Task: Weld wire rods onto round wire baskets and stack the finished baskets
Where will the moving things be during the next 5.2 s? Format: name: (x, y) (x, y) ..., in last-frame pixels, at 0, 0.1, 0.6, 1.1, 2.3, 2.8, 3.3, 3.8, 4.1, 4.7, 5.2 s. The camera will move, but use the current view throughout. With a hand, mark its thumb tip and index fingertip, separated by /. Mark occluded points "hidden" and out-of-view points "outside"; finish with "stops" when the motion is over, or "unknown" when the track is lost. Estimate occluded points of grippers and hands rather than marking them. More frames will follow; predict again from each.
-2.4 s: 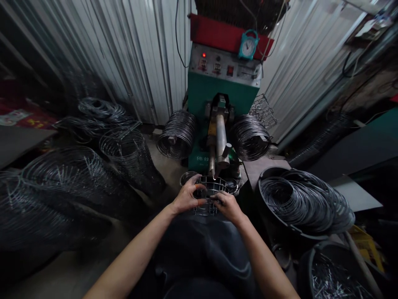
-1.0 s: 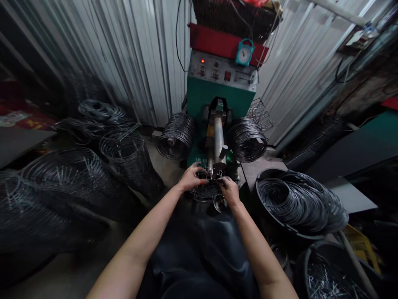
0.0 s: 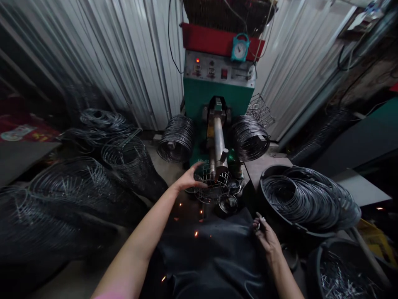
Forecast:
round wire basket: (211, 184) (212, 185) (212, 202) (215, 208) (212, 196) (214, 192) (214, 186) (211, 186) (208, 199) (210, 204) (212, 201)
left hand: (205, 188)/(205, 168) (202, 191)/(199, 168) (206, 215)/(198, 185) (217, 220)/(214, 191) (211, 200)/(207, 175) (213, 194)/(204, 170) (211, 185)/(200, 166) (200, 192)/(189, 178) (201, 207)/(193, 184) (208, 217)/(209, 189) (209, 210)/(208, 184)
right hand: (259, 217)/(258, 215) (260, 217)/(259, 215) (249, 236)/(247, 233) (224, 211)/(220, 208) (217, 197)/(213, 195) (228, 193)/(230, 188) (237, 208)/(237, 206) (245, 225)/(243, 223) (237, 230)/(233, 227) (222, 217)/(219, 210) (216, 212)/(211, 205)

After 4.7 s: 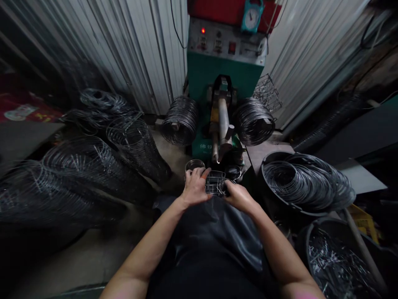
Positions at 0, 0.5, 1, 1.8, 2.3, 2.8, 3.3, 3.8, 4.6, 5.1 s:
round wire basket: (213, 183) (215, 181) (216, 176) (215, 168) (216, 167) (212, 172) (215, 184) (218, 187) (216, 181) (215, 176)
left hand: (210, 194)/(212, 170) (211, 188)/(211, 165) (212, 180)/(212, 158) (214, 168)/(209, 149) (213, 168)/(204, 147) (205, 179)/(193, 161) (214, 194)/(210, 169) (214, 195)/(213, 171) (213, 187)/(211, 164) (212, 178)/(209, 158)
right hand: (223, 195)/(221, 189) (218, 190)/(213, 184) (218, 179)/(214, 179) (232, 191)/(229, 187) (246, 196)/(246, 194) (246, 206)/(245, 205) (223, 187)/(225, 184) (224, 190)/(218, 189) (221, 188)/(215, 187) (219, 178)/(214, 176)

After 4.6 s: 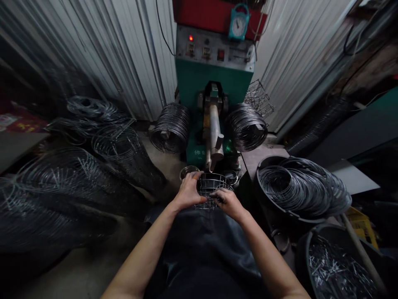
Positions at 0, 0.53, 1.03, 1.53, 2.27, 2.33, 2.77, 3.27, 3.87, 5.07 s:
round wire basket: (210, 190) (208, 185) (208, 181) (211, 176) (211, 175) (211, 174) (213, 176) (211, 184) (208, 197) (209, 195)
left hand: (206, 197)/(204, 172) (205, 187)/(202, 165) (208, 182)/(202, 161) (208, 176)/(203, 155) (209, 176)/(205, 156) stops
right hand: (215, 198)/(208, 197) (212, 187)/(207, 185) (212, 180)/(209, 176) (223, 204)/(222, 202) (230, 209)/(229, 208) (231, 211)/(229, 209) (231, 223)/(229, 221) (232, 231)/(228, 229) (219, 207)/(217, 199) (214, 206)/(208, 204)

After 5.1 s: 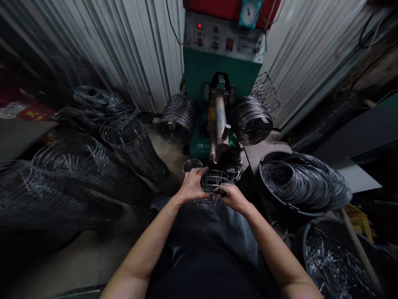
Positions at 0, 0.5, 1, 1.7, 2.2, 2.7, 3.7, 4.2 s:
round wire basket: (213, 185) (211, 179) (213, 173) (214, 166) (212, 165) (212, 171) (213, 183) (213, 178)
left hand: (209, 195)/(209, 168) (209, 185)/(208, 160) (212, 175)/(207, 153) (212, 168)/(204, 147) (207, 169)/(196, 147) unknown
right hand: (218, 196)/(212, 193) (218, 184)/(211, 182) (220, 174)/(214, 170) (228, 196)/(226, 193) (237, 197)/(236, 195) (233, 207)/(228, 205) (216, 191)/(211, 189) (216, 181)/(211, 180)

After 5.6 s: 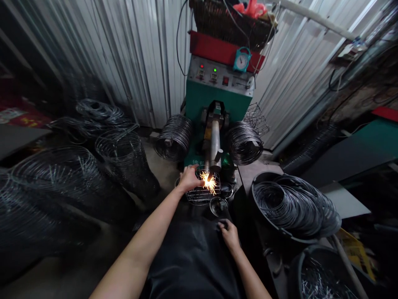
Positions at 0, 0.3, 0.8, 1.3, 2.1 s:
round wire basket: (204, 187) (205, 188) (206, 197) (205, 192) (204, 193)
left hand: (204, 183)/(199, 166) (204, 186)/(200, 168) (203, 197)/(201, 175) (204, 175)/(199, 178) (192, 168)/(191, 167)
right hand: (219, 221)/(217, 222) (218, 220)/(217, 224) (221, 223)/(219, 227) (215, 177)/(213, 177) (214, 169)/(214, 173)

